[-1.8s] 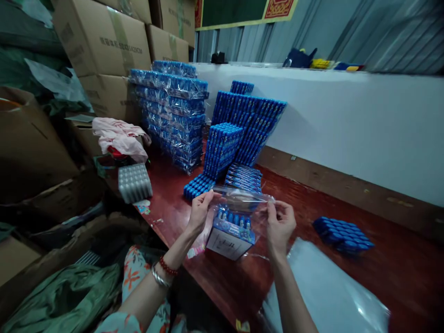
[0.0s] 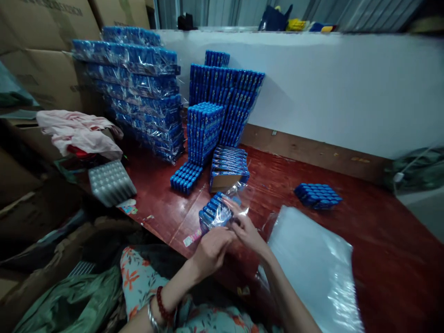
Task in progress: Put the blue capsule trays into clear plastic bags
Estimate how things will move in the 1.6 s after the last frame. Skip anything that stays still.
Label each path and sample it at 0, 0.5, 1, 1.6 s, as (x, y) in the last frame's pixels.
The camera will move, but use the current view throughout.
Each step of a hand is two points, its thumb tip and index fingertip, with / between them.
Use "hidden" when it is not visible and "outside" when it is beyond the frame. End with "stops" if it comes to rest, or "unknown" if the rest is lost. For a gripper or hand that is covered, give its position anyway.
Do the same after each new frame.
bagged box of blue capsules: (216, 213) (218, 213) (220, 211) (221, 222)
thin adhesive backing strip: hidden (253, 233) (259, 226) (259, 226)
left hand: (226, 241)/(238, 238) (226, 244)/(239, 243) (224, 246)/(236, 246) (207, 255)/(216, 259)
right hand: (229, 222)/(222, 202) (269, 217)/(262, 211) unknown

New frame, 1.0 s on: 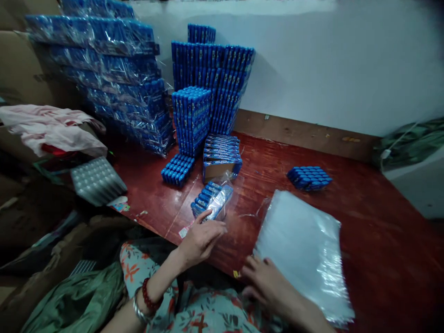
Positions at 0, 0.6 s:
bagged box of blue capsules: (211, 202) (213, 212)
left hand: (216, 236)/(228, 236) (199, 247)/(209, 249)

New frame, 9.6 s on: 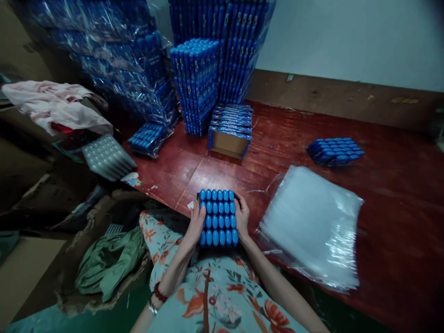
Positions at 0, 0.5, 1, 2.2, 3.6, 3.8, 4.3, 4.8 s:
blue capsule tray: (218, 217) (223, 216) (222, 208) (221, 231) stops
blue cardboard display box: (218, 223) (222, 222) (222, 215) (218, 232) stops
clear plastic bag: hidden (317, 221) (308, 221) (274, 207) (212, 179) (218, 181) (225, 180) (220, 185)
left hand: (203, 206)/(200, 197) (224, 207)/(217, 188) (234, 203)/(228, 181) (240, 190)/(249, 188) (201, 201)/(203, 201) (201, 207)/(203, 206) (204, 198)/(204, 197) (196, 211)/(198, 215)
right hand: (236, 199)/(232, 193) (269, 206)/(269, 200) (289, 212)/(288, 216) (275, 198)/(269, 195) (235, 194)/(236, 196) (238, 207)/(238, 205) (241, 204)/(242, 207) (242, 219)/(239, 221)

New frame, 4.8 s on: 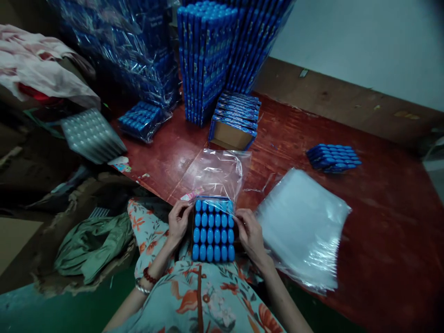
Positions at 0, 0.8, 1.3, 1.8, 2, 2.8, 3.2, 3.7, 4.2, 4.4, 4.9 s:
blue capsule tray: (214, 230) (214, 230) (214, 230) (214, 230) (214, 230) (220, 179) (217, 177) (206, 180) (209, 176) (210, 175) (213, 172)
blue cardboard display box: (213, 234) (213, 234) (213, 234) (213, 234) (213, 234) (218, 194) (214, 195) (208, 195) (208, 191) (207, 191) (215, 183)
clear plastic bag: (218, 180) (211, 181) (207, 190) (214, 211) (215, 213) (222, 169) (217, 166) (202, 173) (206, 166) (209, 166) (220, 172)
left hand: (189, 206)/(191, 210) (189, 209)/(194, 208) (187, 226)/(194, 226) (184, 255)/(192, 257) (189, 266)/(191, 269) (200, 148)/(196, 140) (199, 129)/(206, 129) (194, 139)/(202, 142) (167, 131)/(176, 139) (174, 141)/(182, 147) (218, 204)/(230, 202)
right hand: (237, 218)/(233, 219) (234, 217)/(231, 220) (234, 222)/(233, 226) (240, 269)/(234, 266) (241, 274)/(241, 281) (272, 140)/(279, 146) (268, 130)/(269, 120) (209, 120)/(203, 117) unknown

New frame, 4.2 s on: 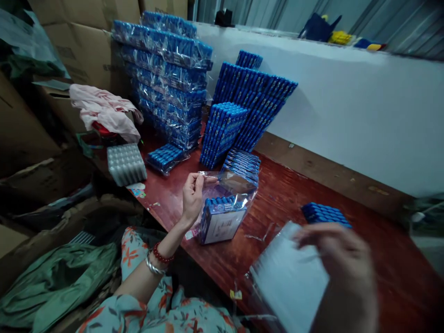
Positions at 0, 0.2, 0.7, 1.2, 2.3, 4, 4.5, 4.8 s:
blue capsule tray: (223, 213) (223, 212) (224, 210) (225, 215) (216, 210) (174, 250) (172, 162) (171, 155)
blue cardboard display box: (223, 225) (220, 226) (225, 220) (228, 227) (213, 220) (175, 255) (174, 168) (172, 162)
clear plastic bag: (225, 203) (225, 204) (231, 211) (229, 218) (216, 212) (175, 250) (174, 163) (172, 157)
left hand: (203, 174)/(206, 179) (206, 181)/(209, 186) (229, 240)/(240, 239) (218, 245)/(224, 248) unknown

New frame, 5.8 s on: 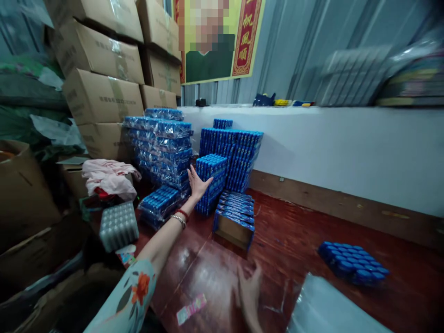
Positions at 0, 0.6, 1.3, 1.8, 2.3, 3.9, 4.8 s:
blue capsule tray: (212, 164) (216, 163) (215, 178) (206, 257) (209, 301) (213, 295) (213, 295)
blue cardboard display box: (233, 234) (234, 241) (220, 212) (211, 273) (206, 318) (213, 309) (213, 309)
left hand: (213, 178)/(191, 166) (218, 171)/(197, 153) (221, 190)/(193, 170) (212, 279)/(184, 253) (194, 289)/(188, 267) (176, 301)/(181, 288) outside

